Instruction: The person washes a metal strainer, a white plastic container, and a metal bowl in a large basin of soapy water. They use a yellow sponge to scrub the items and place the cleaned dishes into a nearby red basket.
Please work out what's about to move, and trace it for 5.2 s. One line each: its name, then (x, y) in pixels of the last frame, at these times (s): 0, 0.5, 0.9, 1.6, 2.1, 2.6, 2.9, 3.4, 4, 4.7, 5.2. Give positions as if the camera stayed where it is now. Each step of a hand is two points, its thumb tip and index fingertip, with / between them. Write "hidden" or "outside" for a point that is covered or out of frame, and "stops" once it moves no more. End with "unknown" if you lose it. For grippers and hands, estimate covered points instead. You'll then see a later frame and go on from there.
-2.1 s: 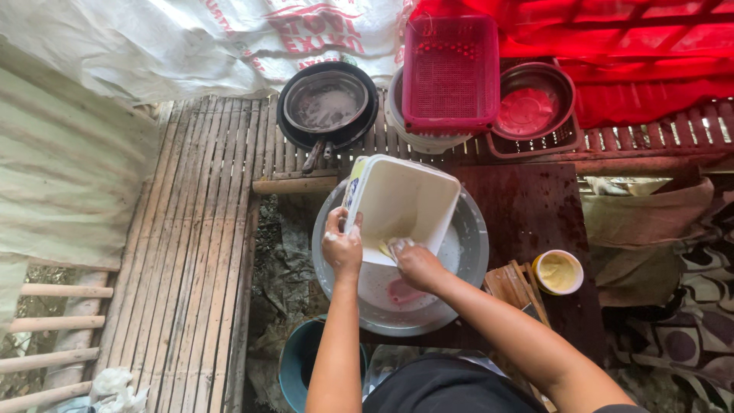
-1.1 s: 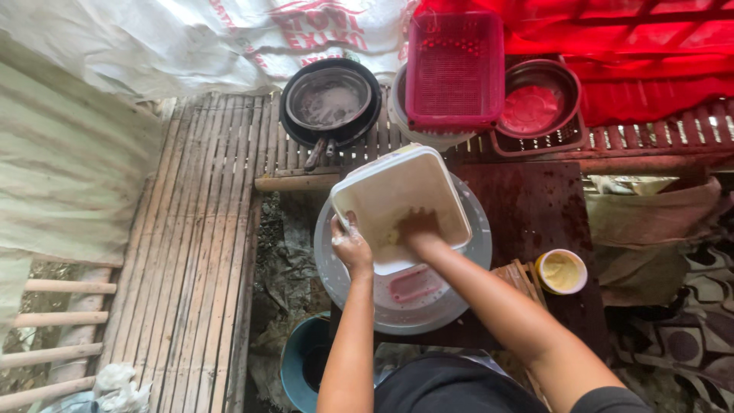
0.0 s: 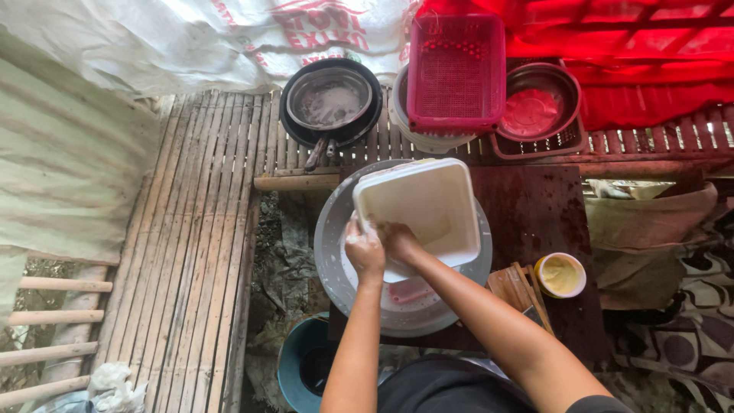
white square plastic container: (417, 218) (428, 219) (422, 224) (406, 208) (421, 215) (433, 226) (421, 217) (411, 219) (399, 220) (393, 216) (436, 225)
yellow sponge: (383, 232) (393, 206) (425, 193) (420, 188) (388, 217) (394, 200) (395, 234) (420, 239) (394, 269) (381, 260) (404, 213)
left hand: (369, 215)/(361, 207) (382, 225)/(371, 203) (374, 220)/(364, 207) (358, 213)/(350, 202) (375, 213)/(367, 204) (387, 218)/(379, 206) (373, 206)/(367, 191) (361, 205)/(360, 186) (404, 204)/(393, 185) (358, 238)/(346, 227) (387, 223)/(377, 206)
right hand: (378, 237)/(377, 229) (385, 218)/(381, 202) (416, 200)/(416, 191) (408, 201)/(410, 186) (381, 226)/(382, 210) (393, 205)/(399, 190) (389, 241)/(389, 230) (419, 257)/(410, 242) (394, 288)/(393, 270) (382, 283)/(367, 253) (398, 212)/(396, 209)

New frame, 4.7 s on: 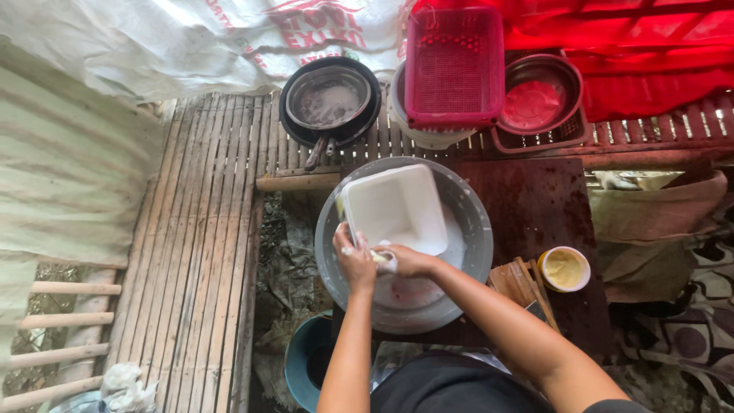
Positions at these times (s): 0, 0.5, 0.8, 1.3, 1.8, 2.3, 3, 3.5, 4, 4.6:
white square plastic container: (392, 212) (435, 220) (431, 216) (419, 214) (436, 218) (424, 216) (420, 216) (403, 217) (429, 221) (439, 220)
yellow sponge: (382, 257) (404, 210) (393, 206) (409, 224) (407, 183) (399, 231) (400, 255) (395, 238) (390, 221) (424, 189)
left hand: (358, 235)/(346, 225) (386, 220)/(375, 203) (383, 216)/(372, 199) (368, 211)/(357, 196) (384, 217)/(372, 202) (374, 214)/(373, 189) (383, 203)/(382, 185) (399, 243)/(356, 226) (386, 230)/(379, 221) (393, 225)/(387, 220)
right hand: (383, 280)/(368, 250) (398, 209)/(396, 206) (394, 210)/(390, 199) (395, 232)/(396, 232) (401, 183)/(399, 183) (397, 236)/(396, 232) (413, 288)/(398, 257) (389, 270)/(387, 256) (383, 231)/(384, 215) (417, 185)/(429, 174)

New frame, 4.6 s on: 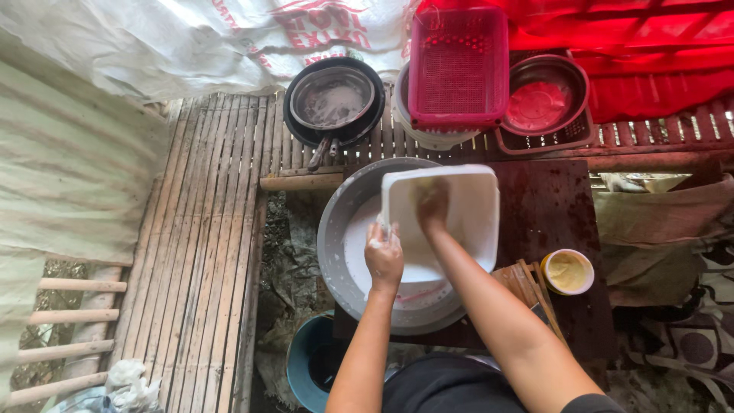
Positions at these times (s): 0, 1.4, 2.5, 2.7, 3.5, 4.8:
white square plastic container: (440, 221) (407, 212) (413, 208) (427, 210) (421, 210) (434, 224)
yellow sponge: (427, 189) (397, 233) (429, 217) (422, 182) (385, 210) (397, 186)
left hand: (394, 225)/(389, 221) (361, 215)/(355, 206) (366, 218)/(364, 214) (379, 222)/(375, 212) (375, 222)/(371, 216) (388, 217)/(378, 206)
right hand: (420, 186)/(433, 174) (397, 245)/(389, 233) (426, 221)/(424, 216) (424, 185)/(430, 174) (386, 218)/(386, 213) (391, 194)/(392, 185)

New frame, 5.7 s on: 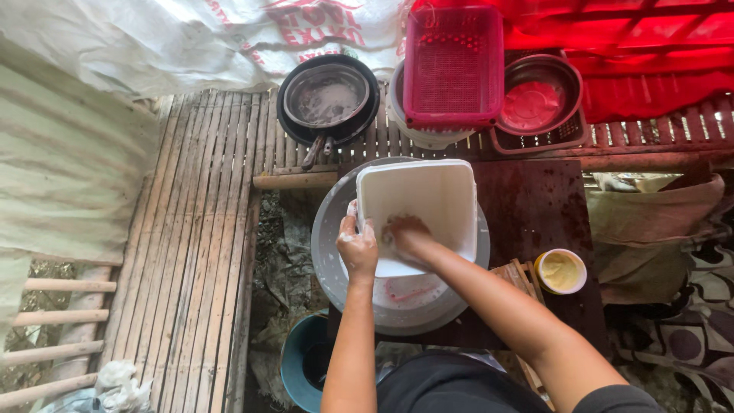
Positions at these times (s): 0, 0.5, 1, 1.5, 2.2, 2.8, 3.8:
white square plastic container: (416, 216) (419, 213) (433, 227) (400, 216) (375, 217) (382, 211) (387, 234)
yellow sponge: (395, 231) (421, 173) (398, 195) (415, 219) (388, 232) (422, 232) (448, 228)
left hand: (368, 221)/(356, 202) (375, 224)/(362, 207) (383, 235)/(374, 209) (366, 223)/(358, 217) (377, 222)/(373, 218) (326, 244)/(346, 234) (343, 254)/(342, 247)
right hand: (393, 240)/(389, 240) (417, 178)/(418, 175) (392, 205)/(392, 191) (407, 233)/(405, 228) (384, 220)/(366, 223) (417, 209)/(403, 207) (437, 235)/(440, 224)

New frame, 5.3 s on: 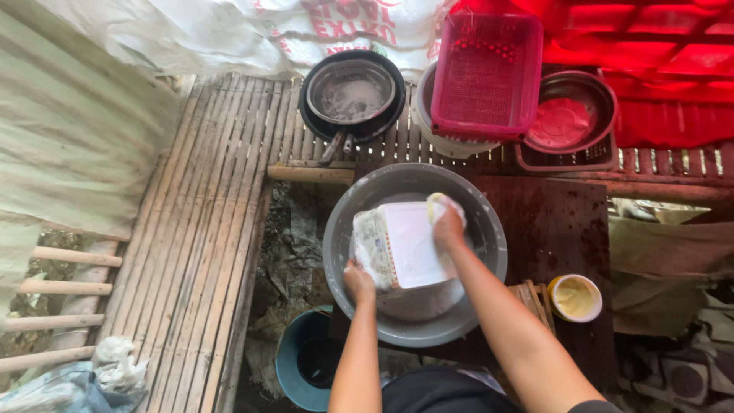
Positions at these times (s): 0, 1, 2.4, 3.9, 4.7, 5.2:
yellow sponge: (440, 208) (411, 257) (392, 239) (450, 229) (442, 203) (401, 250)
left hand: (357, 267)/(358, 259) (358, 256)/(359, 252) stops
right hand: (443, 203)/(439, 192) (406, 266)/(406, 253) (390, 242)/(394, 227) (452, 232)/(449, 221) (436, 207)/(432, 196) (398, 261)/(395, 250)

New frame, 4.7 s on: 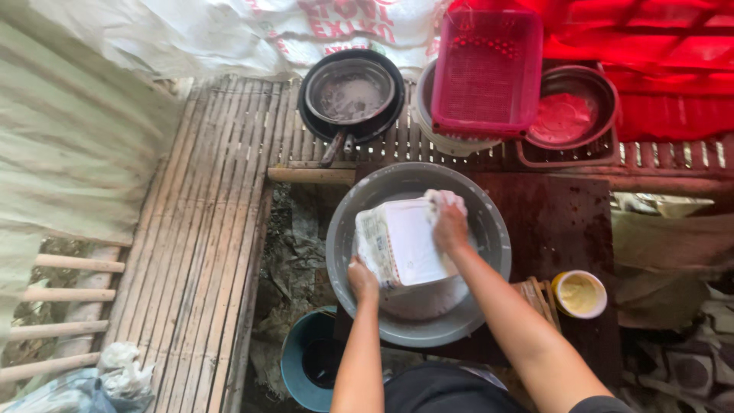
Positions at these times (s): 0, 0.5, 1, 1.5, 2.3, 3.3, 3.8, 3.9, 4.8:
white square plastic container: (405, 243) (406, 240) (401, 240) (407, 241) (402, 248) (392, 135) (349, 85) (339, 85) (356, 87)
yellow sponge: (440, 204) (400, 252) (451, 239) (389, 205) (463, 249) (439, 264) (445, 250) (445, 252) hidden
left hand: (357, 255)/(361, 257) (355, 255)/(360, 256) (355, 257)/(360, 257) (356, 254)/(360, 255) (351, 256)/(354, 254) (388, 179)/(394, 161) (362, 118)/(362, 110) (356, 114)/(356, 107) (355, 122)/(347, 102)
right hand: (435, 208)/(431, 198) (398, 263)/(395, 252) (441, 249)/(436, 237) (389, 219)/(382, 208) (460, 249)/(461, 238) (445, 264)/(442, 258) (438, 263)/(435, 258) (438, 262)/(436, 258) (438, 268)/(434, 250)

